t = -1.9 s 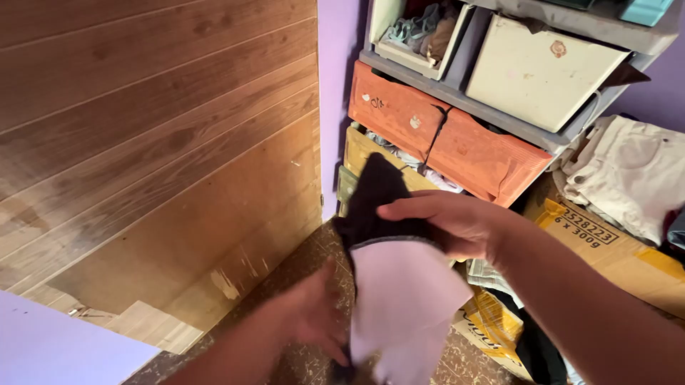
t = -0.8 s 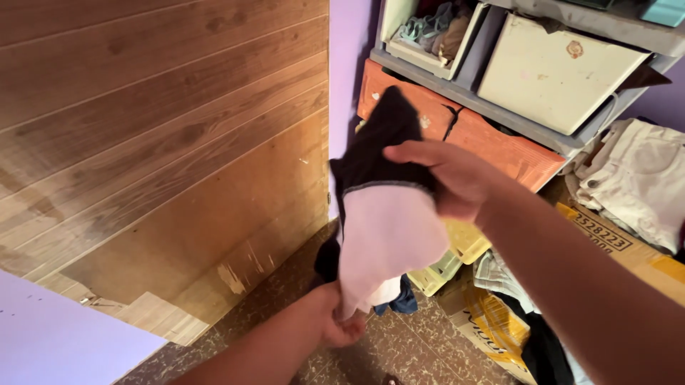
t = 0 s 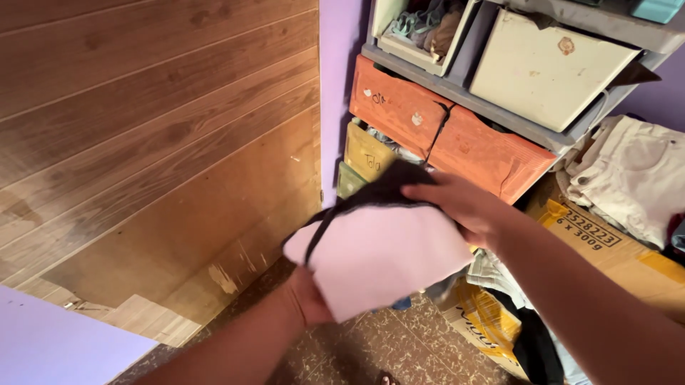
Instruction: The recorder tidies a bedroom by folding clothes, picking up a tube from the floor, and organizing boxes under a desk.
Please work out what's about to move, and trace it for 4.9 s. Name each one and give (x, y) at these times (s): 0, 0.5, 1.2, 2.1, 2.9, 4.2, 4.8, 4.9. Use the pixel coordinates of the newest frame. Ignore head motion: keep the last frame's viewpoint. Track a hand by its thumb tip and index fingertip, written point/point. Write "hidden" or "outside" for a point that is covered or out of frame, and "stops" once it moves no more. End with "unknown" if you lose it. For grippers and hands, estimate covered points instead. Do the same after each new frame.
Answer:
black and white shirt: (380, 246) (414, 260) outside outside outside stops
dark navy garment: (401, 304) (401, 304) (401, 304) (401, 304) (401, 304) (401, 304) (349, 229) (345, 229)
left hand: (348, 233)/(380, 244) (388, 228)/(418, 259) outside outside (630, 201)/(621, 173) (337, 238)/(329, 233) (346, 235)/(342, 236) (346, 233)/(340, 234)
right hand: (405, 189)/(402, 189) (451, 232)/(423, 238) outside outside (665, 191)/(648, 180) (352, 230)/(353, 226) (362, 245)/(367, 248) (357, 238)/(361, 241)

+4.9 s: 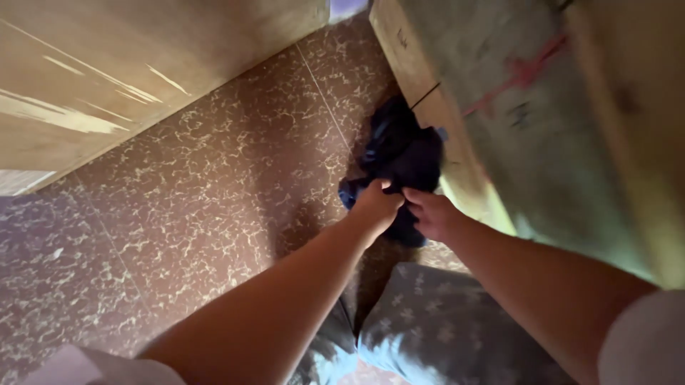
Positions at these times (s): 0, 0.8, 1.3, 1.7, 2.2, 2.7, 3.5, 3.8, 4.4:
dark navy garment: (398, 171) (307, 86) hidden hidden hidden hidden hidden hidden hidden

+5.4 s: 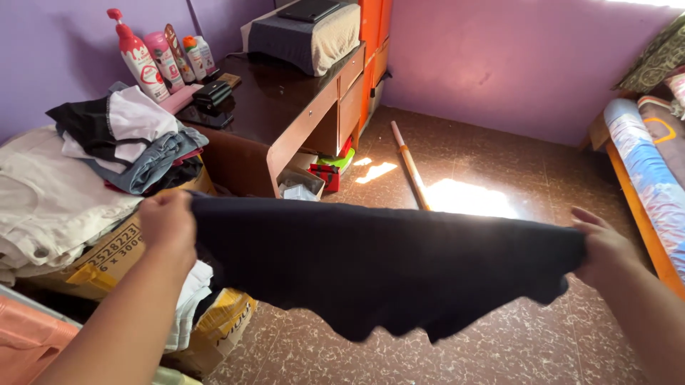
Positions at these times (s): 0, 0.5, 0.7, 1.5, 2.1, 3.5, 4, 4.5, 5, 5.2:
dark navy garment: (385, 262) (377, 242) (375, 231) (359, 291) (351, 279) (370, 248) (360, 278) (377, 252) (219, 220) (178, 260)
left hand: (183, 194)/(179, 195) (224, 197)/(225, 188) (194, 195)/(189, 190) (375, 199)/(365, 204) (273, 230)/(275, 209) (326, 284)/(280, 199) (342, 296)/(355, 266) (299, 257)/(286, 252) (183, 177)/(215, 191) (129, 165)/(163, 185)
right hand: (574, 222)/(572, 208) (524, 198)/(531, 180) (537, 192)/(547, 181) (385, 219)/(367, 217) (433, 239)/(433, 234) (419, 275)/(390, 212) (429, 227)/(427, 217) (416, 190)/(416, 176) (257, 207)/(250, 166) (175, 223)/(176, 203)

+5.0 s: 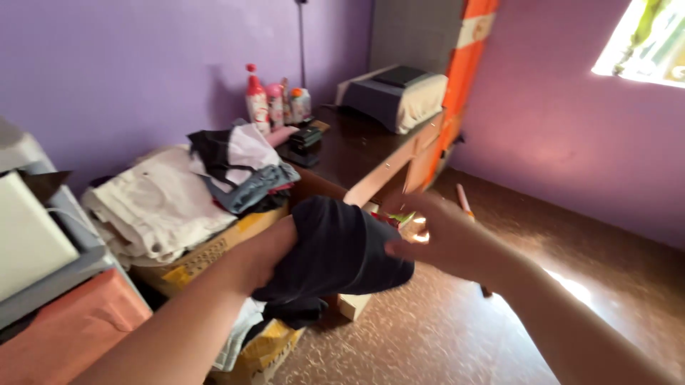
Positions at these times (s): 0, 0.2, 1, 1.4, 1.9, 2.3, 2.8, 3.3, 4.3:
dark navy garment: (334, 251) (298, 279) (260, 118) (188, 54) (228, 151) (213, 155) (213, 155) (213, 155) hidden
left hand: (321, 212)/(340, 227) (288, 196)/(304, 215) (191, 112)/(247, 120) (136, 37)/(147, 38) (196, 118)/(163, 91) (217, 153)/(205, 125) (227, 154)/(216, 125) (320, 146)/(332, 129) (581, 188)/(578, 170)
right hand: (389, 249)/(383, 213) (329, 250)/(320, 233) (274, 85)/(261, 85) (213, 36)/(194, 30) (260, 140)/(263, 156) (213, 148)/(215, 129) (236, 158)/(235, 140) (351, 155)/(350, 149) (656, 199)/(654, 201)

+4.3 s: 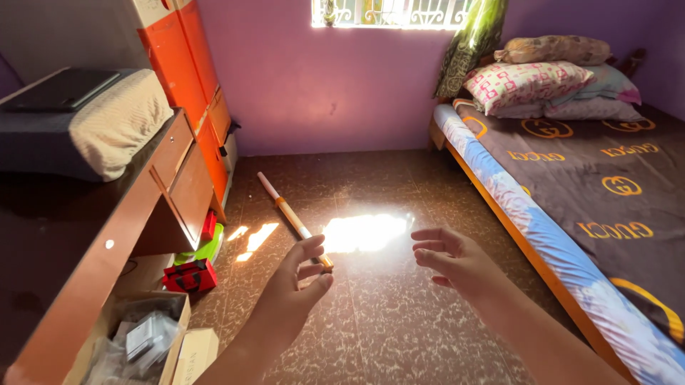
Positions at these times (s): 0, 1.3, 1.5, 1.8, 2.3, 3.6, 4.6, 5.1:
brown cardboard tube: (303, 233) (303, 233) (303, 233) (303, 233) (303, 233) (282, 215) (268, 83) (262, 76)
white roll: (268, 185) (268, 185) (268, 185) (268, 185) (268, 185) (261, 173) (211, 28) (196, 10)
left hand: (334, 278)/(328, 237) (341, 63)/(331, 58) (320, 54)/(311, 50) (290, 51)/(282, 48) (264, 99)/(258, 99) (281, 191)/(272, 197) (267, 58)/(254, 67) (255, 40)/(231, 42)
right hand: (413, 250)/(413, 241) (351, 55)/(349, 60) (329, 49)/(327, 53) (301, 46)/(298, 51) (272, 82)/(269, 87) (260, 167)/(258, 170) outside (223, 5)/(210, 7)

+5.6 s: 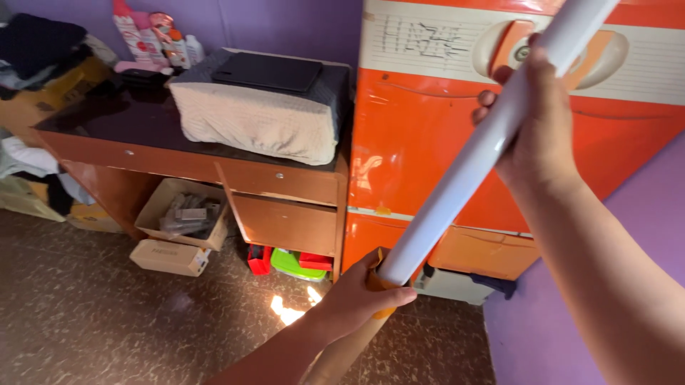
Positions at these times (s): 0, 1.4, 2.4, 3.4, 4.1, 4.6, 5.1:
brown cardboard tube: (351, 337) (396, 325) (344, 269) (252, 270) (342, 131) (346, 77) (336, 60)
left hand: (408, 293)/(388, 259) (387, 236)/(362, 218) (369, 250)/(363, 218) (286, 330)/(246, 232) (344, 120)/(337, 106) (342, 118)/(347, 125) (345, 100)/(337, 89)
right hand: (537, 53)/(533, 40) (376, 312)/(361, 281) (342, 270)/(335, 234) (243, 182)/(264, 83) (328, 167)/(333, 155) (354, 85)/(356, 92) (349, 91)/(351, 102)

